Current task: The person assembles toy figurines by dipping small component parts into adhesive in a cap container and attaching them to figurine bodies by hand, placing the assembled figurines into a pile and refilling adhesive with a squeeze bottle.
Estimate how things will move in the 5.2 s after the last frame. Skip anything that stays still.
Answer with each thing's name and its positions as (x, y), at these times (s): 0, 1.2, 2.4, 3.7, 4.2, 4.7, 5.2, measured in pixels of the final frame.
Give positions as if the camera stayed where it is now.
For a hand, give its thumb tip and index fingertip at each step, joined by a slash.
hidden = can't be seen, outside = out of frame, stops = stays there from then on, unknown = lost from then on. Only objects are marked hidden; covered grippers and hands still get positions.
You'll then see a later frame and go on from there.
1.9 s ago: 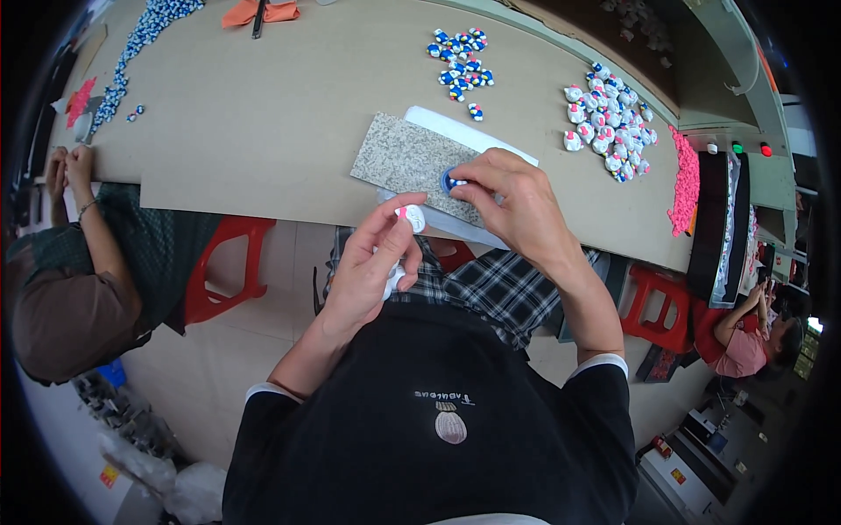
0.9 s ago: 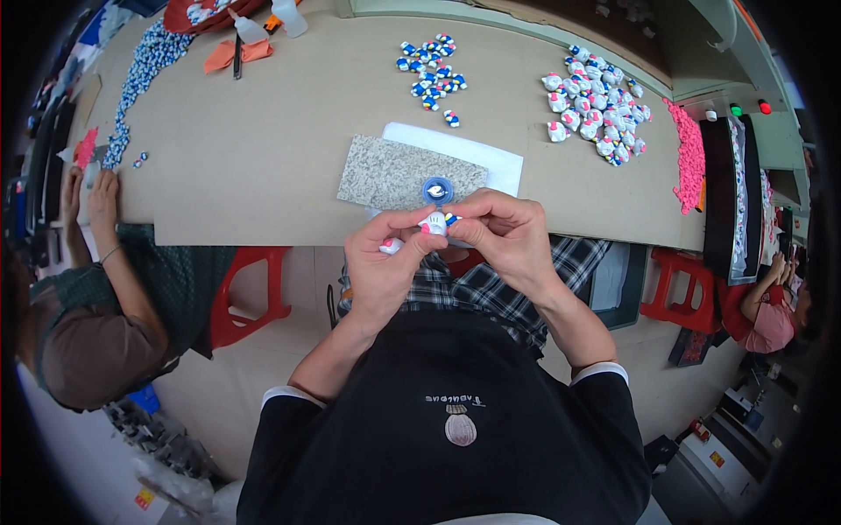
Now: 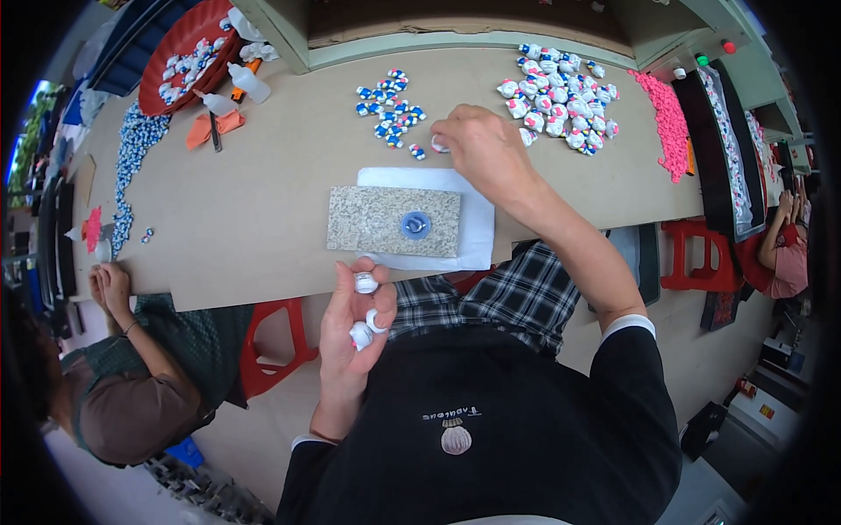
white cat figurine head: (365, 282) (408, 266) (413, 261) hidden hidden hidden hidden
small blue figurine body: (417, 151) (423, 260) (427, 252) hidden hidden hidden hidden
white cat figurine head: (376, 320) hidden hidden (377, 305) (380, 303) (390, 275) (392, 285)
small blue figurine body: hidden hidden hidden hidden (419, 114) (446, 193) (418, 225)
white cat figurine head: (360, 336) hidden hidden (359, 351) (372, 350) (378, 335) (374, 337)
left hand: (338, 269)/(367, 264) (413, 268)/(417, 253) (421, 272)/(411, 247) (358, 303)/(357, 284) (373, 304)/(381, 284) (378, 280)/(384, 252) (381, 284)/(387, 259)
right hand: (447, 140)/(444, 133) (437, 256)/(421, 244) (442, 250)/(425, 237) (402, 146)/(404, 134) (431, 137)/(425, 125) (452, 197)/(445, 184) (432, 227)/(419, 218)

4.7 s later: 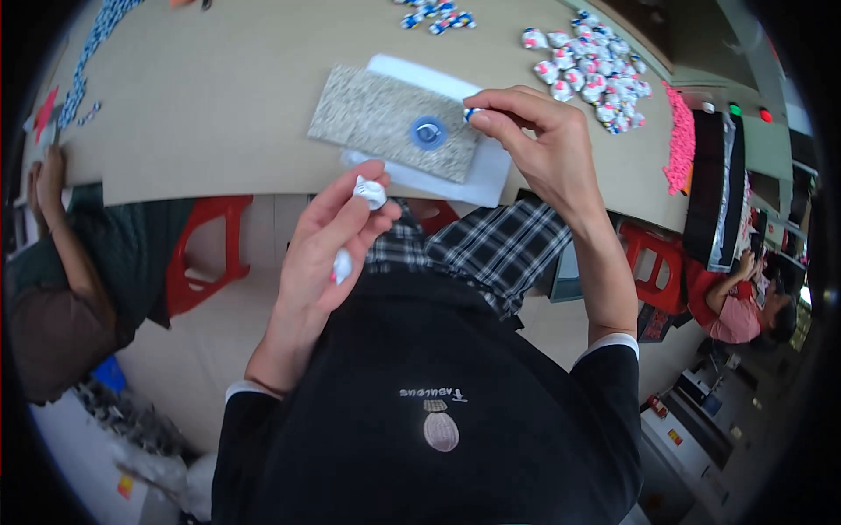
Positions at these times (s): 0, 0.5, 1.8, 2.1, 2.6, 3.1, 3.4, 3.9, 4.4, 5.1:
white cat figurine head: (371, 193) (374, 205) (504, 90) hidden hidden hidden hidden hidden hidden hidden
small blue figurine body: (470, 114) (424, 141) (518, 88) hidden hidden hidden hidden hidden hidden hidden
white cat figurine head: (342, 265) (338, 267) hidden (361, 239) (355, 192) (370, 197) (386, 185) (417, 169) (431, 169) hidden
small blue figurine body: hidden hidden (461, 24) (461, 24) (482, 90) (437, 133) (464, 139) (446, 165) (460, 169) hidden
left hand: (357, 196)/(369, 165) (362, 201)/(375, 172) (320, 137)/(392, 176) (318, 193)/(343, 188) (341, 194)/(360, 157) (360, 205)/(365, 175) (362, 161)/(388, 147) (394, 171)/(405, 148) (424, 175)/(425, 146) outside
right hand: (478, 120)/(471, 104) (441, 147)/(428, 132) (526, 89)/(513, 82) (476, 31)/(475, 15) (489, 97)/(479, 78) (447, 144)/(433, 127) (480, 143)/(460, 125) (458, 168)/(441, 148) (458, 179)/(454, 158) (485, 73)/(500, 47)

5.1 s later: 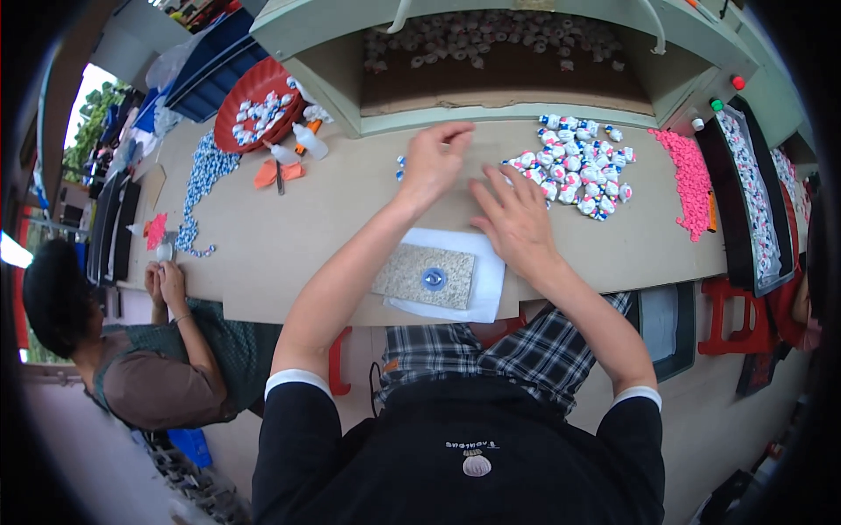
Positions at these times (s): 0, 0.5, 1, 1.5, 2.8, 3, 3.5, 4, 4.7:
white cat figurine head: hidden hidden hidden (388, 239) (400, 265) (422, 271) (398, 276) (403, 288) (425, 286)
small blue figurine body: hidden hidden hidden hidden (437, 224) (426, 258) (439, 262) (442, 268) (440, 282)
white cat figurine head: hidden hidden hidden hidden (371, 284) (390, 285) (375, 296) (378, 305) (396, 301)
handful of white figurine heads: hidden hidden (404, 112) (380, 269) hidden hidden hidden hidden hidden
left hand: (471, 138)/(474, 127) (457, 63)/(442, 49) (411, 88)/(424, 91) (383, 231)/(420, 237) (396, 263)/(408, 249) (418, 265)/(430, 255) (405, 277)/(407, 260) (412, 299)/(410, 278) (438, 302)/(427, 277)
right hand: (480, 214)/(484, 189) (509, 196)/(517, 182) (494, 187)/(486, 174) (405, 257)/(382, 216) (450, 226)/(435, 211) (443, 255)/(422, 243) (447, 273)/(436, 257) (445, 275)/(438, 260) (443, 288)/(437, 279)

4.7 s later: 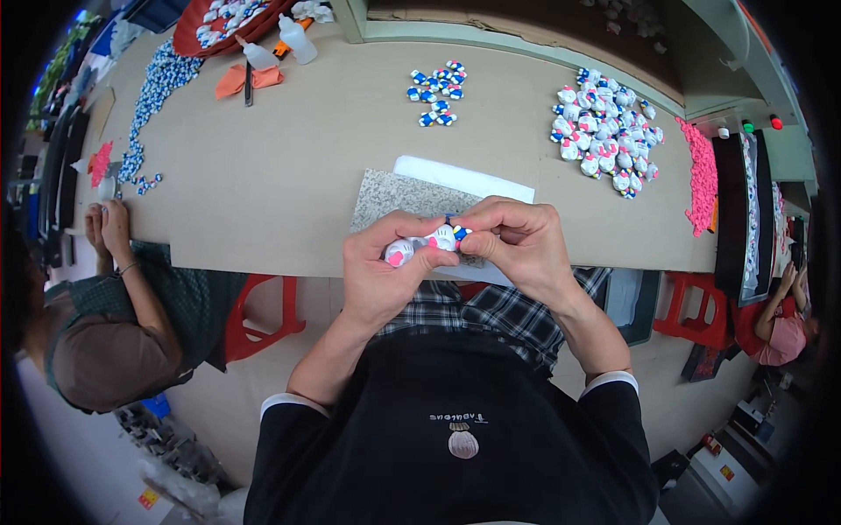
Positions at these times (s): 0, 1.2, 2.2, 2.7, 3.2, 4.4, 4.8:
white cat figurine head: (443, 238) hidden (527, 149) stops
small blue figurine body: (461, 234) hidden (535, 142) (535, 142) (535, 142) (535, 142) hidden
white cat figurine head: hidden (409, 235) (409, 238) (417, 232) (434, 241) (501, 173) (503, 168)
small blue figurine body: hidden (472, 163) (442, 227) (472, 214) (455, 235) (512, 169) (507, 160)
white cat figurine head: hidden hidden (387, 259) (393, 252) (399, 245) hidden (365, 234)
small blue figurine body: hidden (425, 119) (425, 119) (425, 119) (425, 119) (425, 119) (439, 157)
white cat figurine head: (398, 252) (361, 244) (370, 269) (377, 264) (385, 258) (351, 236) (378, 261)
left hand: (451, 257)/(441, 224) (392, 227)/(410, 204) (390, 237)/(408, 209) (411, 239)/(422, 204) (437, 254)/(430, 228) (345, 208)/(373, 234) (334, 215)/(390, 215)
right hand: (463, 242)/(454, 228) (476, 168)/(456, 153) (467, 235)/(451, 221) (482, 217)/(468, 203) (466, 234)/(449, 220) (517, 170)/(510, 154) (440, 127)/(424, 115)

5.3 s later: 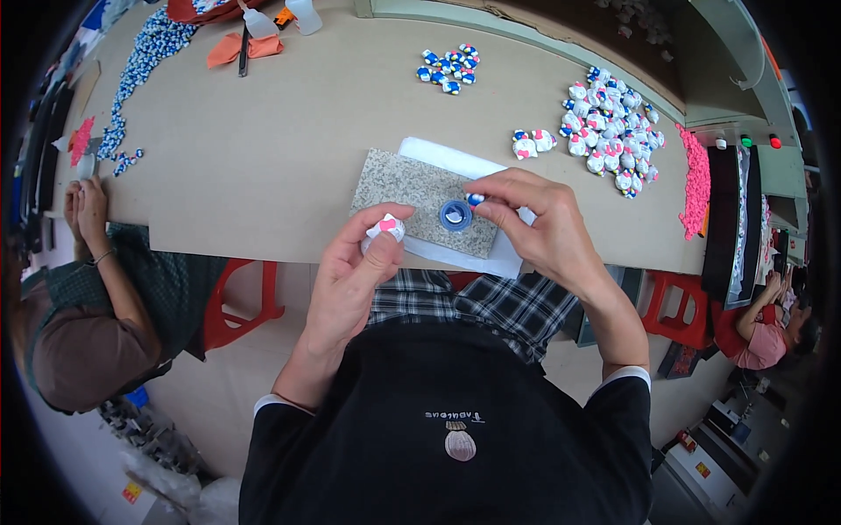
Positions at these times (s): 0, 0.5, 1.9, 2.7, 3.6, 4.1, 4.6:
white cat figurine head: (389, 228) (407, 233) (506, 155) hidden (524, 136) stops
small blue figurine body: (474, 199) (468, 209) hidden hidden (512, 135) stops
white cat figurine head: (381, 249) (375, 250) (389, 199) (388, 215) (398, 223) (433, 228) (462, 173)
small blue figurine body: hidden hidden hidden hidden (457, 216) (454, 226) (473, 180)
left hand: (383, 228)/(405, 208) (403, 238)/(405, 212) (403, 200)/(403, 162) (375, 223)/(385, 185) (397, 233)/(394, 198) (436, 245)/(429, 207) (458, 183)/(453, 157)
right hand: (484, 206)/(476, 187) (480, 222)/(466, 204) (513, 144)/(512, 137) (494, 129)/(489, 118) (474, 228)/(463, 210) (460, 236)/(449, 213) (487, 193)/(483, 168)

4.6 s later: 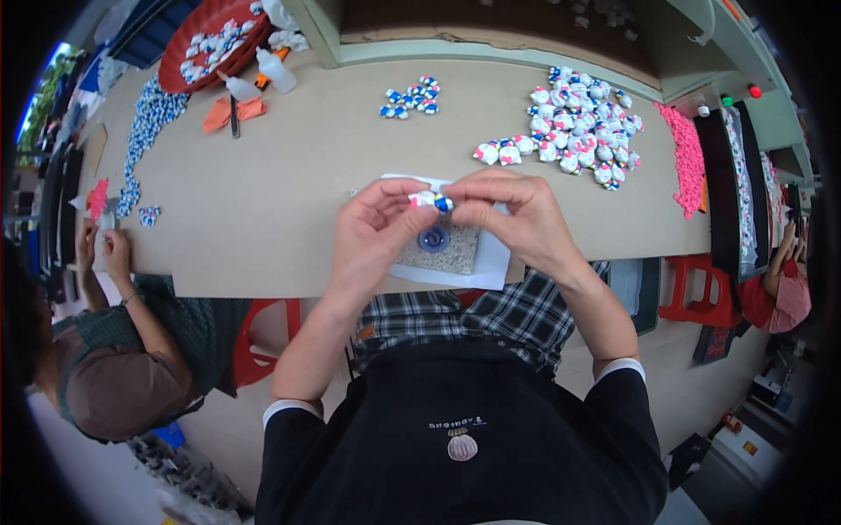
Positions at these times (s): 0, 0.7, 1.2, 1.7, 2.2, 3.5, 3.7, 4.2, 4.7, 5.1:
white cat figurine head: (423, 201) (509, 128) stops
small blue figurine body: (443, 203) (495, 125) stops
white cat figurine head: hidden hidden outside (384, 159) (415, 188) (374, 223) (374, 227) (394, 243) (422, 239) (436, 230)
small blue figurine body: hidden hidden hidden hidden hidden (468, 131) (460, 138) (441, 234) (437, 232) (451, 223)
handful of white figurine heads: hidden hidden hidden (371, 206) (396, 255) (363, 269) (363, 273) (371, 287) (391, 262) (395, 251)
left hand: (430, 209)/(423, 186) (502, 15)/outside outside (352, 122)/(401, 176) (372, 198)/(413, 197) (345, 219)/(377, 207) (348, 226)/(380, 212) (382, 246)/(396, 228) (419, 250)/(420, 223) (434, 238)/(434, 215)
right hand: (460, 213)/(453, 190) (524, 154)/(530, 134) (520, 154)/(515, 135) (401, 135)/(380, 127) (411, 206)/(410, 173) (473, 129)/(466, 119) (468, 148)/(460, 135) (456, 240)/(443, 227) (445, 242)/(434, 226) (454, 225)/(444, 218)

